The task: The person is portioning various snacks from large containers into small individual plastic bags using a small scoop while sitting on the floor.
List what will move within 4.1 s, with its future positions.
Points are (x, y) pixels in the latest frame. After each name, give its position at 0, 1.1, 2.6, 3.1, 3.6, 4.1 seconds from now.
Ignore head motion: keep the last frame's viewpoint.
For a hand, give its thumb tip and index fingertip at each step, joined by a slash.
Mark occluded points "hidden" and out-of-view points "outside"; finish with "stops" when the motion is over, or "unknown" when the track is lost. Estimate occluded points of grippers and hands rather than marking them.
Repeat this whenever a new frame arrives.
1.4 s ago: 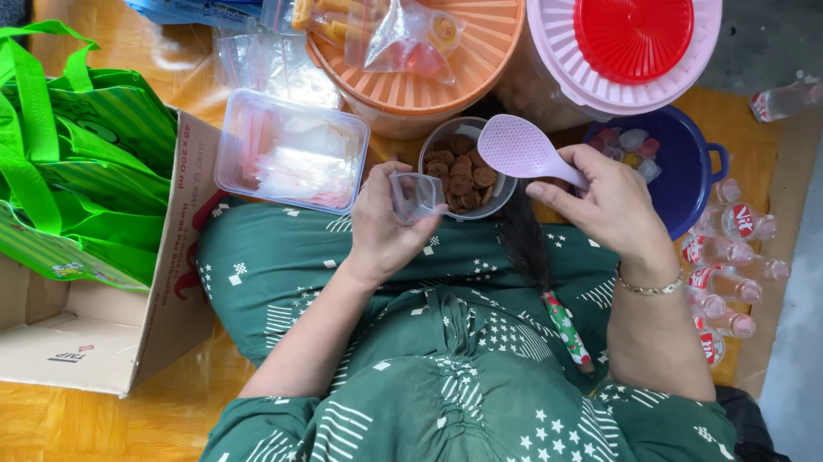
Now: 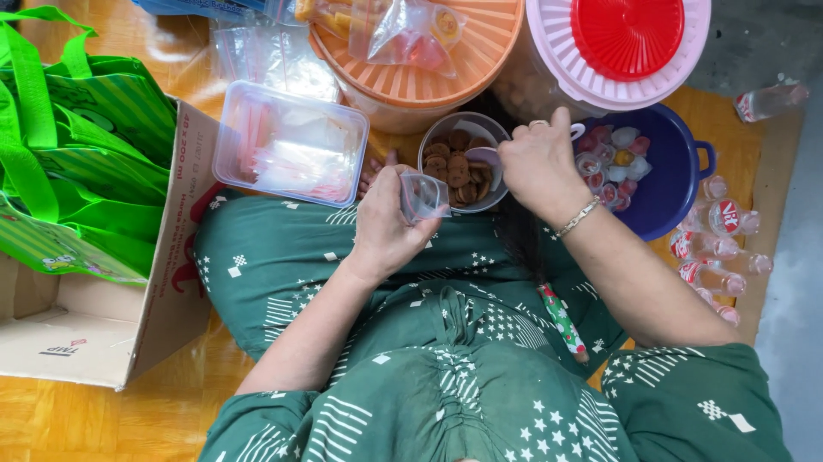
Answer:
lilac plastic rice scoop: (499, 154) (504, 178) (501, 190) (516, 191) (515, 195) (515, 200)
small clear plastic bag: (423, 198) (435, 201) (476, 249) (495, 259) (498, 264) (498, 267)
scoopful of round brown cookies: hidden (478, 190) (468, 263) (486, 275) (485, 278) (485, 282)
left hand: (445, 210)/(416, 179) (448, 220)/(423, 180) (487, 278)/(491, 218) (488, 293)/(502, 249) (485, 292)/(504, 246) (493, 268)/(502, 264)
right hand: (506, 157)/(511, 158) (534, 180)/(524, 168) (508, 213)/(516, 209) (525, 214)/(536, 216) (528, 217)/(535, 218) (530, 220)/(536, 221)

